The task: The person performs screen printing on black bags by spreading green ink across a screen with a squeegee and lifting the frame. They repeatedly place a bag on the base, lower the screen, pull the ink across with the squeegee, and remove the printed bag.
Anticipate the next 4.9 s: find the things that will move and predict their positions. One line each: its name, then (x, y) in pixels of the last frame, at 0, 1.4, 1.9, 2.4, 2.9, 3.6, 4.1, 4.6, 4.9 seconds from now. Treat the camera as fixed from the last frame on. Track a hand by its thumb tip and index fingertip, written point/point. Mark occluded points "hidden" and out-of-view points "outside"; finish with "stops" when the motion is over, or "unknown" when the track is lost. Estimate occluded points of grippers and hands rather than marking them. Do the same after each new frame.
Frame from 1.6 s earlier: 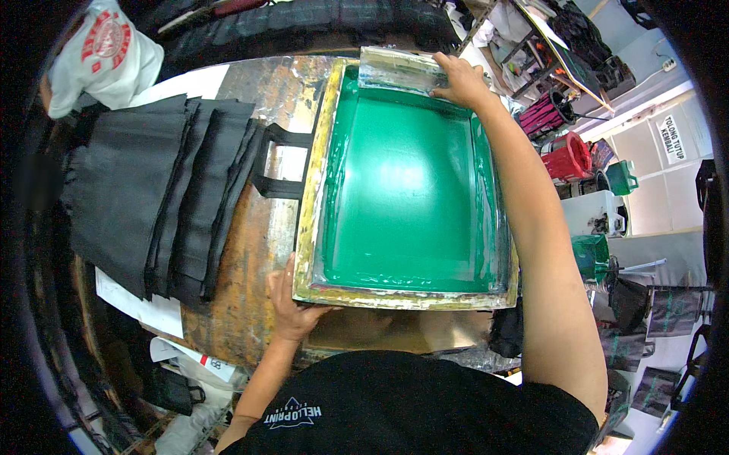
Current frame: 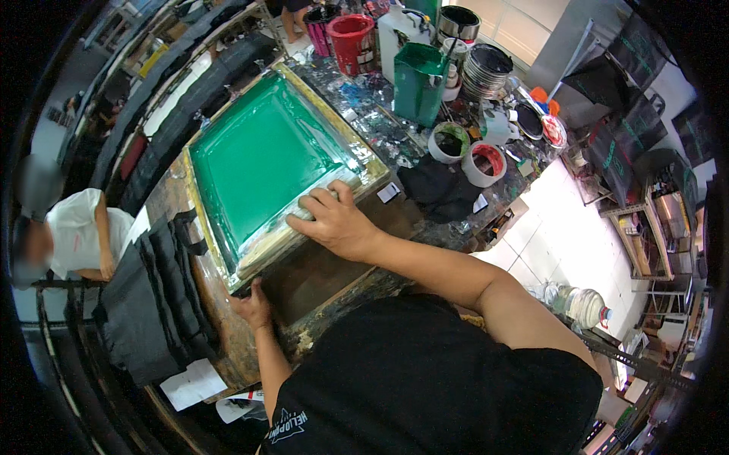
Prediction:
green plastic ink container: (419, 83) (419, 83) (421, 83) (431, 93) (416, 233) (424, 226) stops
ink-coated stirring stick: (444, 59) (444, 59) (451, 61) (463, 88) (448, 231) (451, 232) (405, 238) hidden hidden
left hand: (256, 276)/(221, 277) (242, 298)/(220, 274) (221, 341)/(211, 312) (324, 318)/(316, 283) (416, 284)/(383, 221) (425, 264)/(387, 204) (432, 266)/(390, 205) (433, 264)/(396, 206) (434, 261)/(399, 206)
right hand: (309, 229)/(290, 219) (415, 130)/(453, 95) (415, 109)/(441, 78) (419, 121)/(448, 95) (411, 255)/(434, 226) (463, 238)/(461, 224) (441, 215)/(430, 210) (470, 240)/(467, 234) (466, 239)/(465, 235)

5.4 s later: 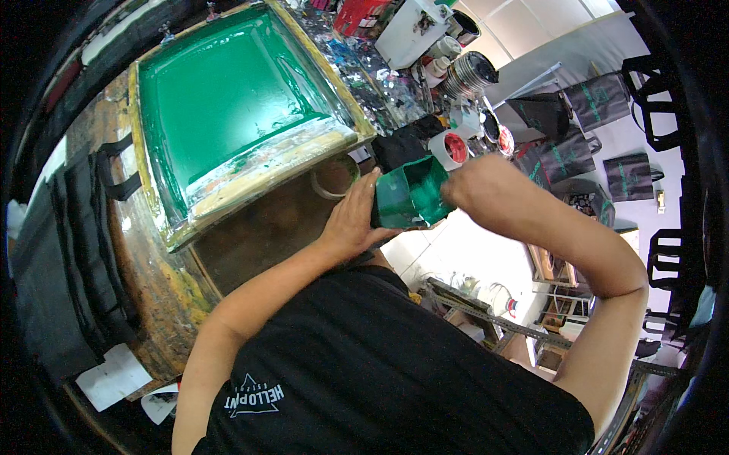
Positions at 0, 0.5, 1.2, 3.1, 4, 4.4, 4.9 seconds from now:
ink-coated stirring stick: hidden (433, 198) (429, 204) (434, 184) (422, 169) (422, 167) (431, 189)
right hand: (457, 195)/(460, 192) (459, 194)/(461, 193) (464, 197)/(463, 197) (463, 191)/(467, 190) (454, 185)/(456, 187) (457, 177)/(458, 178) (461, 201)/(461, 202)

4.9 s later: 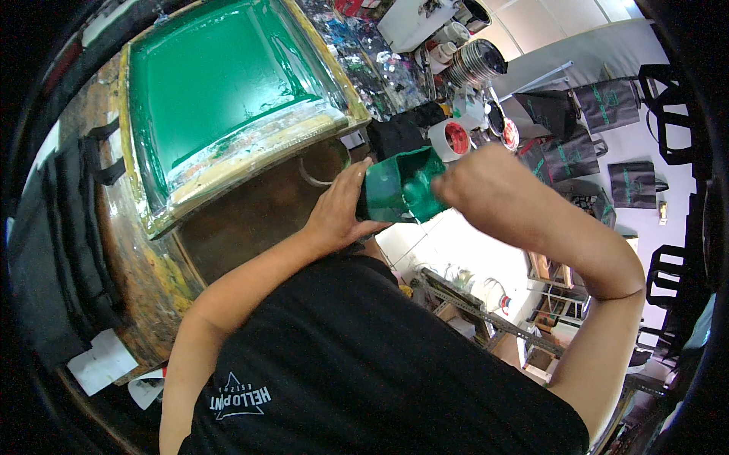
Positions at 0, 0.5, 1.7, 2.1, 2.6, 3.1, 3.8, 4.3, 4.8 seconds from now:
green plastic ink container: (401, 188) (398, 189) (384, 187) (388, 187) (382, 183) (379, 183) (381, 183) (385, 184) (388, 182)
ink-coated stirring stick: (426, 182) hidden (446, 198) (458, 194) (455, 201) (451, 207) (471, 198) (463, 211) (513, 209)
left hand: (384, 223)/(367, 159) (383, 225)/(366, 160) (372, 226)/(358, 164) (376, 225)/(360, 163) (371, 222)/(356, 165) (367, 220)/(354, 164) (376, 222)/(355, 163) stops
right hand: (458, 197)/(458, 197) (453, 177)/(457, 178) (461, 206)/(466, 192) (475, 203)/(476, 184) (464, 205)/(477, 194) (386, 241)/(486, 196) (476, 197)/(496, 187) (484, 221)/(493, 212) (567, 207)/(577, 207)

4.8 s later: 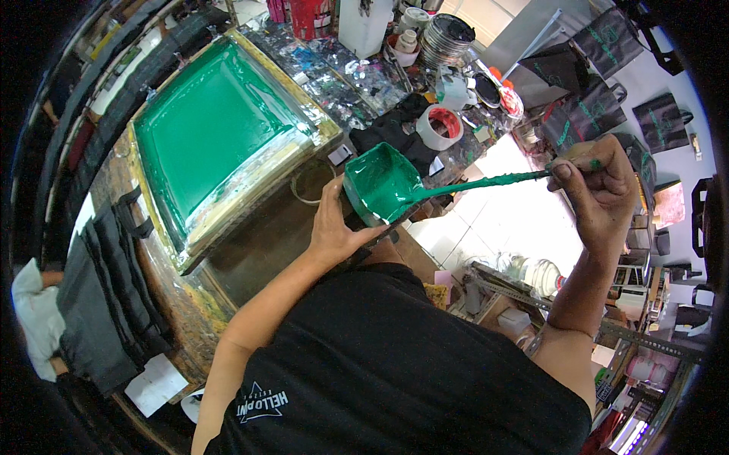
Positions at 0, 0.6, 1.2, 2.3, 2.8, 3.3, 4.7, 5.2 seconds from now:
green plastic ink container: (382, 185) (382, 186) hidden (372, 198) (369, 200) (378, 194) (245, 6) (201, 27)
ink-coated stirring stick: (492, 182) (440, 188) (506, 191) outside outside hidden hidden hidden
right hand: (556, 161)/(571, 158) (505, 188)/(521, 198) (579, 177)/(586, 189) outside outside (375, 246)/(417, 188) (242, 41)/outside (206, 44)/(214, 7)

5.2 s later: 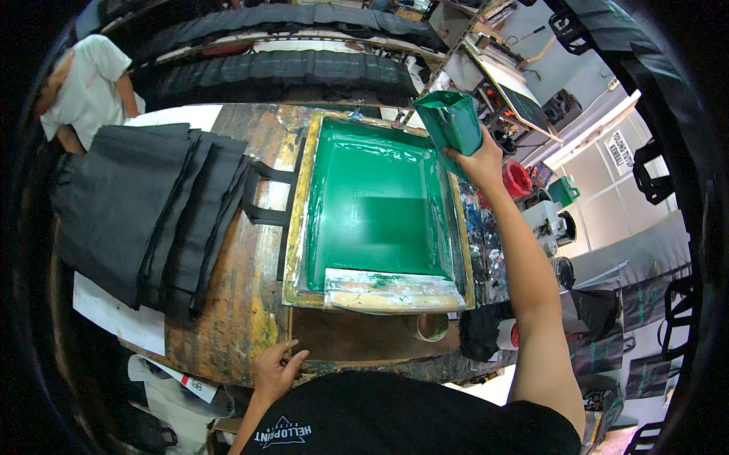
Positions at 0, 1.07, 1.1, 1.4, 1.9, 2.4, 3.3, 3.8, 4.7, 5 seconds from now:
green plastic ink container: (452, 130) (448, 130) (449, 131) (462, 137) (455, 134) (418, 120) (376, 107) (425, 124) (460, 139) (463, 136)
right hand: (446, 149)/(470, 126) (450, 155)/(472, 128) (452, 156)/(473, 129) (466, 161)/(483, 139) (464, 159)/(477, 134) (432, 144)/(442, 119) (390, 132)/(398, 104) (437, 150)/(448, 120) (452, 150)/(475, 136) (453, 145)/(475, 136)

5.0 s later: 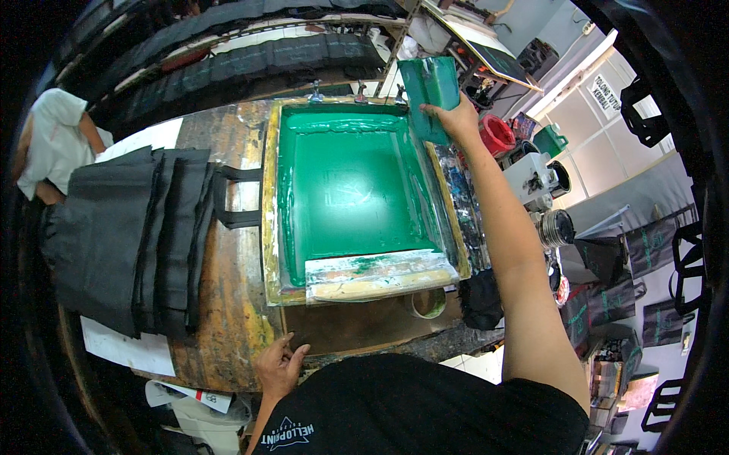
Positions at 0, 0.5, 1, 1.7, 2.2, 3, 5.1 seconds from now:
green plastic ink container: (432, 98) (425, 100) (420, 111) (498, 117) (522, 215) (512, 224) (513, 237)
tape roll with green-stained core: (426, 303) (426, 303) (426, 303) (426, 303) (426, 303) (426, 303) (468, 317)
left hand: (305, 347)/(290, 337) (305, 347)/(288, 336) (303, 344)/(287, 334) (292, 339)/(280, 329) (288, 339)/(278, 331) (289, 340)/(274, 331) (441, 340)/(453, 331)
right hand: (422, 109)/(445, 96) (415, 111)/(441, 97) (410, 119)/(436, 110) (490, 128)/(508, 116) (506, 228)/(527, 224) (491, 234)/(520, 235) unknown

